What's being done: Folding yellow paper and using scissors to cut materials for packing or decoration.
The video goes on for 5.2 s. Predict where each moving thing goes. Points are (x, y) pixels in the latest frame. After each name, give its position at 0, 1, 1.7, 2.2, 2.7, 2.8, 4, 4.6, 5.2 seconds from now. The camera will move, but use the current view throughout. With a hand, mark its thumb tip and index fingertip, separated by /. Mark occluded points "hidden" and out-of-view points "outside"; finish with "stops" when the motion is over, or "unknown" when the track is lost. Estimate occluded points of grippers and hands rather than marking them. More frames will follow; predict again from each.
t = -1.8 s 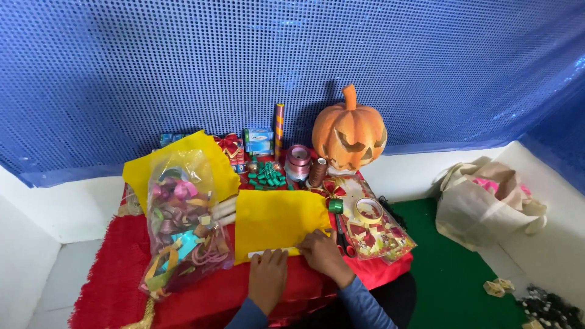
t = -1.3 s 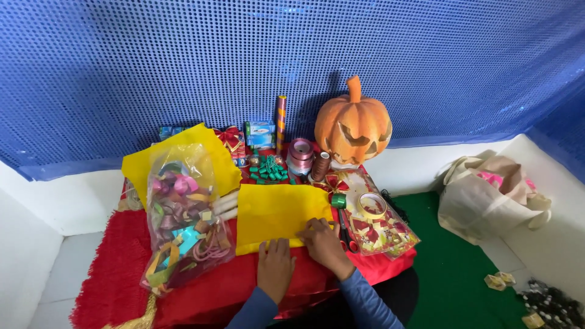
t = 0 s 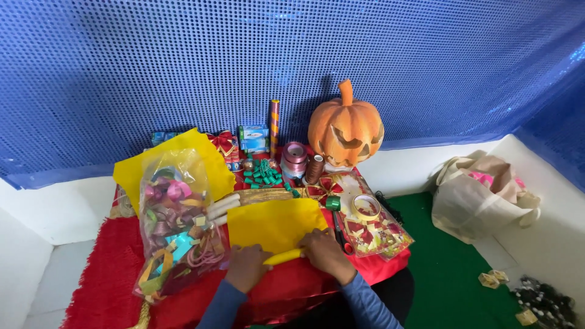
yellow wrapping sheet: (277, 229) (277, 235) (276, 230) (274, 226) (274, 223) (274, 224) (275, 248) (276, 247) (276, 242)
left hand: (271, 267)/(273, 256) (301, 279)/(293, 249) (304, 272)/(290, 242) (303, 263)/(285, 230) (303, 258)/(284, 226) (304, 258)/(283, 228) (316, 300)/(287, 256) (294, 276)/(284, 249) (290, 261)/(277, 231)
right hand: (303, 250)/(297, 247) (329, 241)/(324, 237) (298, 250)/(296, 249) (295, 245)/(292, 240) (294, 243)/(286, 236) (295, 244)/(286, 238) (297, 265)/(297, 257) (292, 274)/(292, 259) (288, 258)/(282, 242)

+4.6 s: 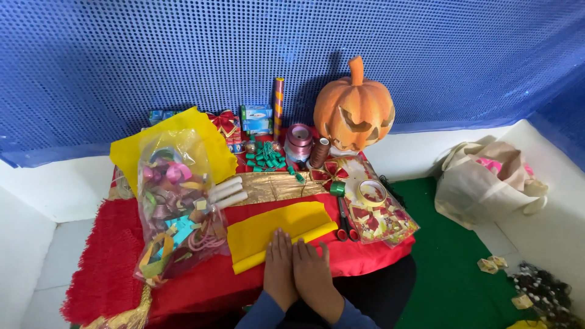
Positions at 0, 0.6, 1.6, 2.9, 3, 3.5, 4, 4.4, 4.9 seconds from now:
yellow wrapping sheet: (280, 232) (279, 227) (278, 222) (279, 218) (279, 218) (279, 218) (280, 221) stops
left hand: (297, 262)/(287, 234) (293, 246)/(280, 217) (296, 232)/(274, 192) (279, 220)/(267, 218) (282, 220)/(266, 222) (281, 221)/(271, 224) (287, 215)/(275, 226) (284, 213)/(279, 225) (279, 219)/(279, 222)
right hand: (295, 260)/(295, 245) (291, 244)/(286, 227) (292, 224)/(285, 217) (287, 216)/(286, 215) (288, 214)/(286, 214) (286, 213)/(287, 214) (283, 214)/(288, 216) (287, 213)/(283, 202) (289, 217)/(291, 219)

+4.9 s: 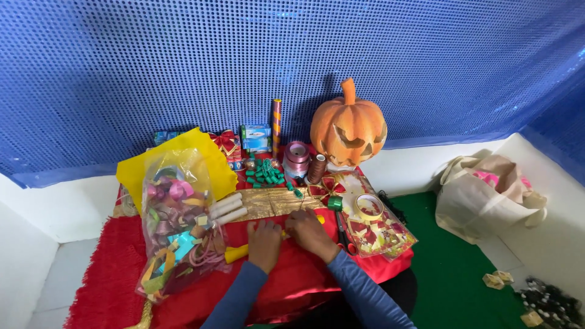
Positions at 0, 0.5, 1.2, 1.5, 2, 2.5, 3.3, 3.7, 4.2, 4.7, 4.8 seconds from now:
yellow wrapping sheet: (282, 236) (279, 238) (280, 236) (276, 234) (282, 233) (281, 230) (287, 245) (275, 249) (251, 249) stops
roll of masking tape: (368, 207) (368, 207) (368, 207) (368, 207) (368, 207) (368, 207) (368, 207) (368, 207) (369, 204) (384, 212) (383, 215)
left hand: (278, 233)/(278, 236) (277, 236)/(278, 241) (274, 239)/(277, 239) (273, 237)/(276, 236) (282, 235)/(284, 234) (294, 247)/(283, 229) (283, 250)/(289, 263) (273, 255)/(276, 270) (249, 251)/(260, 264) stops
right hand: (287, 231)/(290, 232) (287, 236)/(286, 233) (291, 237)/(292, 230) (305, 236)/(299, 240) (297, 222)/(294, 227) (291, 219)/(291, 218) (292, 235)/(292, 231) (298, 234)/(299, 225) (365, 214)/(365, 210) (381, 206)/(380, 205) (380, 209)/(378, 209)

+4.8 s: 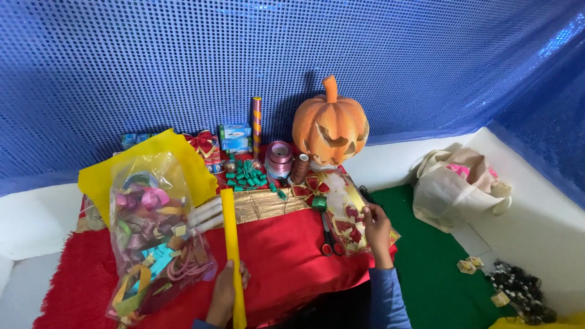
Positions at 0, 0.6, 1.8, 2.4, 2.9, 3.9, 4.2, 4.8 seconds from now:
yellow wrapping sheet: (233, 257) (268, 273) (294, 314) (277, 276) (275, 270) (280, 264) (278, 258) (278, 256)
roll of masking tape: (367, 215) (282, 258) (274, 284) (274, 269) hidden hidden (285, 258) (283, 258)
red and black scissors: (330, 237) (330, 237) (330, 237) (330, 237) (330, 237) (330, 234) (332, 239) (327, 252)
left hand: (230, 258)/(243, 271) (264, 286)/(273, 297) (291, 327)/(282, 309) (272, 288)/(276, 288) (274, 279)/(271, 289) (276, 274)/(274, 285) (275, 265)/(271, 279) (275, 260)/(273, 277)
right hand: (364, 208)/(362, 208) (288, 282)/(284, 280) (287, 265)/(287, 267) (290, 259)/(285, 253) (294, 253)/(288, 247) (324, 243)/(327, 238) (327, 251)/(325, 249) (334, 269)/(339, 256)

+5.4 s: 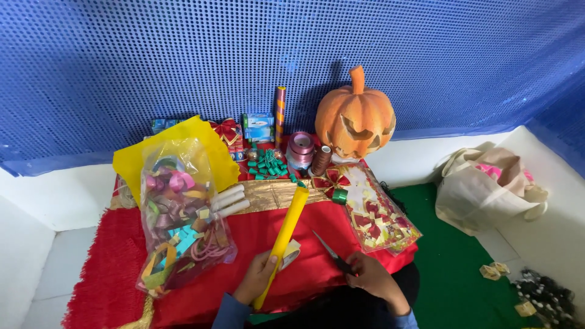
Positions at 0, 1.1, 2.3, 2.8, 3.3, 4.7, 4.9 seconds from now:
yellow wrapping sheet: (281, 247) (302, 240) (302, 241) (302, 241) (302, 241) (298, 241) (297, 241)
roll of masking tape: (290, 253) (303, 247) stops
red and black scissors: (335, 258) (333, 271) (331, 268) (329, 266) (329, 265) (337, 237) (335, 235)
left hand: (276, 255)/(277, 268) (303, 241)/(296, 258) (304, 243)/(298, 259) (303, 243)/(294, 259) (303, 242)/(295, 259) (298, 246)/(303, 250) (296, 247)/(293, 261)
right hand: (348, 278)/(346, 267) (335, 291)/(328, 280) (336, 281)/(326, 281) (336, 278)/(323, 280) (337, 277)/(324, 281) (336, 231)/(336, 227) (329, 228)/(329, 226)

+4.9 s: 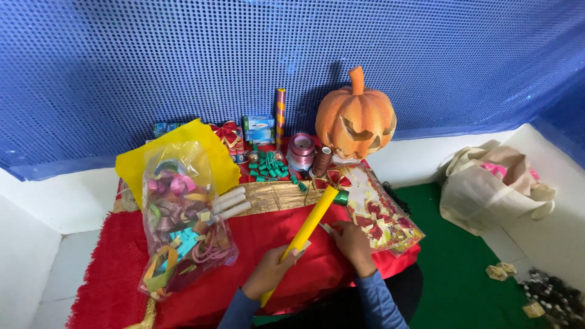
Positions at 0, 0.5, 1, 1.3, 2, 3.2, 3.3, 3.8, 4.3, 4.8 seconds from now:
yellow wrapping sheet: (298, 243) (297, 243) (297, 243) (296, 242) (335, 219) (274, 236) (277, 236) (284, 243) stops
roll of masking tape: (302, 249) (301, 248) (300, 248) (300, 248) (318, 203) (303, 206) stops
red and black scissors: (336, 236) (333, 239) (330, 242) (329, 242) (345, 254) stops
small piece of masking tape: (327, 228) (324, 231) (323, 235) (321, 235) (373, 232) (306, 229) (296, 230) (297, 233) (292, 239) (293, 237)
left hand: (298, 249)/(294, 263) (297, 249)/(296, 262) (296, 249)/(293, 263) (295, 248)/(293, 263) (336, 223)/(325, 222) (270, 236)/(283, 247) (274, 236)/(287, 239) (284, 241)/(288, 243) stops
right hand: (331, 229)/(331, 227) (330, 237)/(330, 227) (328, 242)/(327, 237) (326, 234)/(327, 238) (374, 233)/(373, 233) (309, 231)/(308, 232) (299, 232)/(298, 234) (300, 235)/(299, 237) (295, 239)/(295, 243) (297, 238)/(297, 242)

